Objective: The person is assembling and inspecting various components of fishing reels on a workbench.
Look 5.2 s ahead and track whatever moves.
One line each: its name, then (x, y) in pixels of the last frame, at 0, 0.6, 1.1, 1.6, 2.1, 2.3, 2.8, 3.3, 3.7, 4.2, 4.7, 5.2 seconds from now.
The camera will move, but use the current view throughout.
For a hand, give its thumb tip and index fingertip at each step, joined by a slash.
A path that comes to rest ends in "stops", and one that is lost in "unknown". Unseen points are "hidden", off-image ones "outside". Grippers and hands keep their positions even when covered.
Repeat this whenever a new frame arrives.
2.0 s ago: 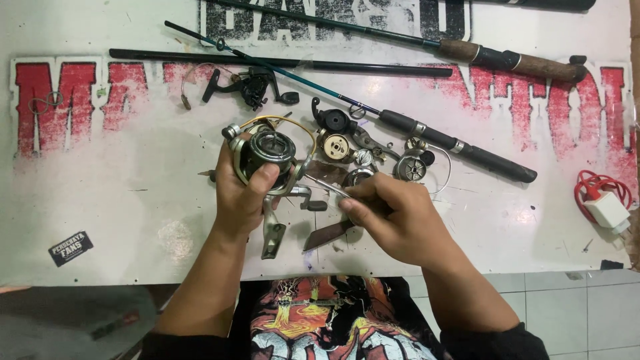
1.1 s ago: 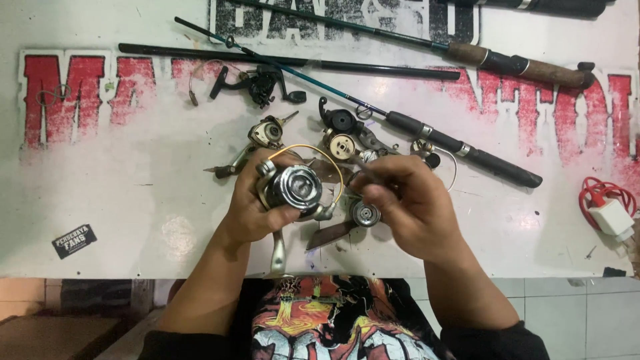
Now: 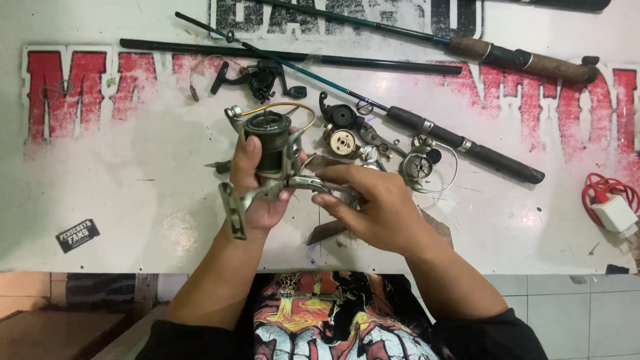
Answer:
silver spinning reel with gold bail: (270, 155) (285, 153) (290, 158) (294, 155) (260, 148) (250, 150) (292, 170) (302, 177) (307, 195) (317, 192) (314, 178) (269, 148)
slim metal hand tool: (335, 164) (355, 174) (365, 175) (356, 175) (402, 154) (401, 170) (391, 164) (369, 192) (390, 184) (372, 188) (365, 163) (366, 151)
left hand: (254, 138)/(274, 123) (265, 142)/(275, 120) (274, 194)/(287, 136) (317, 198)/(293, 131) (290, 181)/(260, 133) (273, 171)/(252, 135) (305, 194)/(291, 141) (312, 199)/(300, 154) (312, 220)/(305, 165) (324, 222)/(315, 155) (329, 205)/(310, 154) (273, 157)/(278, 138)
right hand: (319, 193)/(317, 170) (324, 189)/(324, 179) (333, 194)/(334, 182) (328, 194)/(329, 177) (377, 174)/(379, 148) (378, 180)/(375, 159) (351, 184)/(355, 152) (327, 203)/(330, 180) (352, 201)/(357, 160) (317, 218)/(324, 163) (326, 200)/(338, 144) (380, 166)/(370, 149)

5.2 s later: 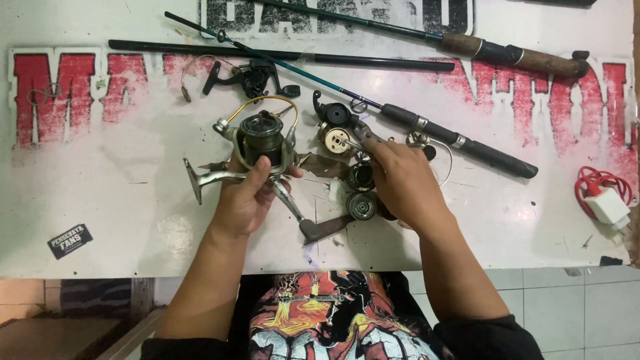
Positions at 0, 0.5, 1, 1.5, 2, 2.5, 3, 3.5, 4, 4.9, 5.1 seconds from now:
silver spinning reel with gold bail: (262, 148) (272, 144) (275, 151) (289, 160) (283, 168) (236, 164) (210, 167) (217, 162) (223, 163) stops
slim metal hand tool: (360, 149) (373, 153) stops
reel rotor with silver bail wire: (420, 148) (420, 148) (420, 148) (420, 148) (420, 148) (431, 154) (440, 159) (447, 163) (458, 161) (404, 141) (404, 141)
left hand: (266, 156)/(272, 137) (272, 153)/(267, 131) (253, 265)/(254, 129) (299, 261)/(265, 132) (287, 189)/(290, 144) (251, 184)/(246, 138) (214, 190)/(218, 146) (219, 185)/(228, 144) (226, 188)/(234, 143) (233, 190)/(222, 143) (232, 184)/(220, 138)
right hand: (375, 164)/(364, 148) (341, 191)/(337, 163) (327, 187)/(318, 163) (328, 189)/(323, 175) (319, 197)/(312, 179) (385, 153)/(386, 133) (383, 162)/(383, 148) (441, 139)/(438, 128) (427, 146)/(430, 130) (328, 192)/(335, 190) (325, 190)/(334, 192)

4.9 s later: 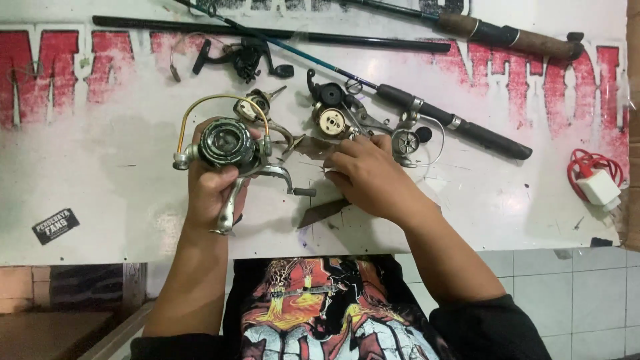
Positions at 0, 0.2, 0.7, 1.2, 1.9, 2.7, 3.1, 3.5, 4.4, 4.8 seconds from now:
silver spinning reel with gold bail: (228, 150) (228, 147) (235, 133) (256, 143) (291, 147) (288, 148) (285, 153) (289, 161) (287, 174) (287, 176)
dark brown sandpaper strip: (322, 212) (322, 212) (315, 178) (326, 148) (329, 155) (327, 146) (325, 142) (324, 148) (322, 160) (332, 164)
left hand: (236, 169)/(225, 122) (235, 162)/(223, 116) (241, 154)/(231, 105) (259, 163)/(253, 112) (300, 169)/(287, 116) (295, 169)/(284, 122) (298, 168)/(277, 124) (296, 187)/(289, 135) (309, 188)/(280, 150) (304, 201)/(279, 152)
right hand: (331, 176)/(339, 174) (328, 174)/(338, 176) (332, 178)/(335, 174) (335, 161)/(337, 150) (342, 161)/(329, 158) (325, 160)/(305, 156) (339, 158)/(322, 152) (319, 177)/(300, 177) (336, 175)/(309, 168) (330, 166)/(303, 159)

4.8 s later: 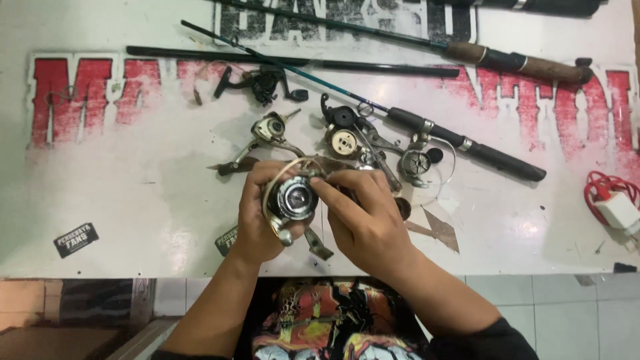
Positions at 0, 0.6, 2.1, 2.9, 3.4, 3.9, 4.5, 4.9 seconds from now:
silver spinning reel with gold bail: (295, 201) (299, 206) (281, 153) (267, 163) (287, 172) (286, 175) (294, 179) (300, 181)
dark brown sandpaper strip: (338, 189) (333, 196) hidden hidden (335, 187) (327, 197) stops
left hand: (312, 225)/(287, 178) (329, 216)/(306, 181) (270, 154)/(298, 141) (242, 169)/(273, 154) (307, 236)/(277, 158) (303, 204)/(286, 146) (296, 200)/(282, 158) (296, 210)/(286, 158)
right hand: (337, 192)/(312, 186) (324, 197)/(303, 194) (361, 159)/(346, 141) (346, 186)/(336, 171) (330, 193)/(308, 184) (326, 200)/(301, 197) stops

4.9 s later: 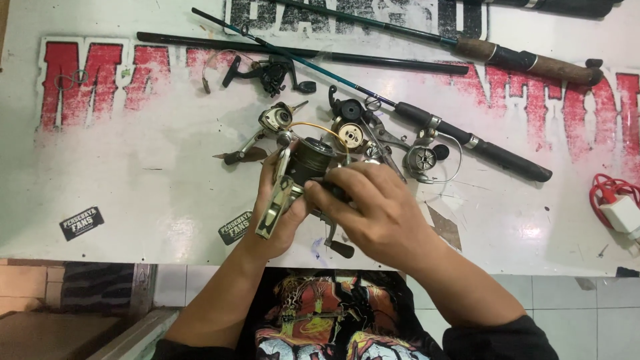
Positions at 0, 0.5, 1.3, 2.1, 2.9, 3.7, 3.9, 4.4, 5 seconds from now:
silver spinning reel with gold bail: (306, 170) (309, 171) (310, 171) (306, 172) (307, 172) (314, 168) (320, 167) (325, 169) (327, 170)
dark brown sandpaper strip: (335, 190) (343, 185) (340, 192) (368, 182) (358, 171) (366, 157) (368, 153) (368, 162) (365, 156)
left hand: (301, 199)/(292, 146) (313, 199)/(303, 155) (305, 202)/(301, 154) (306, 191)/(298, 150) (314, 194)/(302, 151) (320, 189)/(308, 157) (321, 181)/(301, 142) (330, 197)/(313, 151) (326, 196)/(330, 151)
right hand: (328, 190)/(311, 188) (332, 187)/(322, 186) (328, 194)/(319, 193) (354, 183)/(336, 181) (330, 177)/(321, 166) (325, 167)/(335, 138) (327, 168)/(345, 113) (333, 179)/(332, 130) (337, 178)/(321, 135)

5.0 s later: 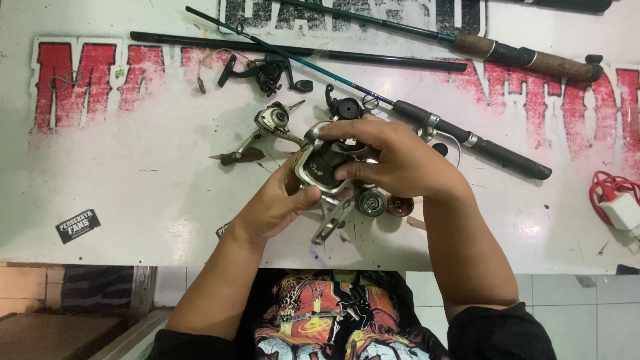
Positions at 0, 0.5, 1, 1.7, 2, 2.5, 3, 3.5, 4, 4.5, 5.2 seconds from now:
silver spinning reel with gold bail: (326, 167) (296, 157) (295, 157) (299, 161) (304, 162) (301, 166) (299, 165) (287, 165) (293, 159) (289, 163) (301, 177)
dark brown sandpaper strip: (364, 152) (371, 183) (382, 163) (331, 172) (333, 177) (355, 163) (336, 177) (375, 181) (371, 191) (357, 204) (353, 184)
left hand: (325, 193)/(329, 148) (313, 169)/(299, 140) (310, 182)/(290, 140) (325, 185)/(299, 136) (326, 189)/(295, 131) (314, 192)/(293, 136) (299, 179)/(295, 135) (299, 178)/(293, 148) (291, 161)/(285, 137) (296, 172)/(284, 144) (316, 200)/(295, 156)
right hand: (336, 174)/(320, 131) (333, 197)/(330, 161) (360, 175)/(360, 138) (332, 173)/(313, 173) (328, 181)/(312, 180) (352, 169)/(335, 162) (334, 177)/(315, 179) (348, 194)/(356, 154) (337, 192)/(349, 173) (326, 217)/(333, 183) (351, 191)/(334, 185)

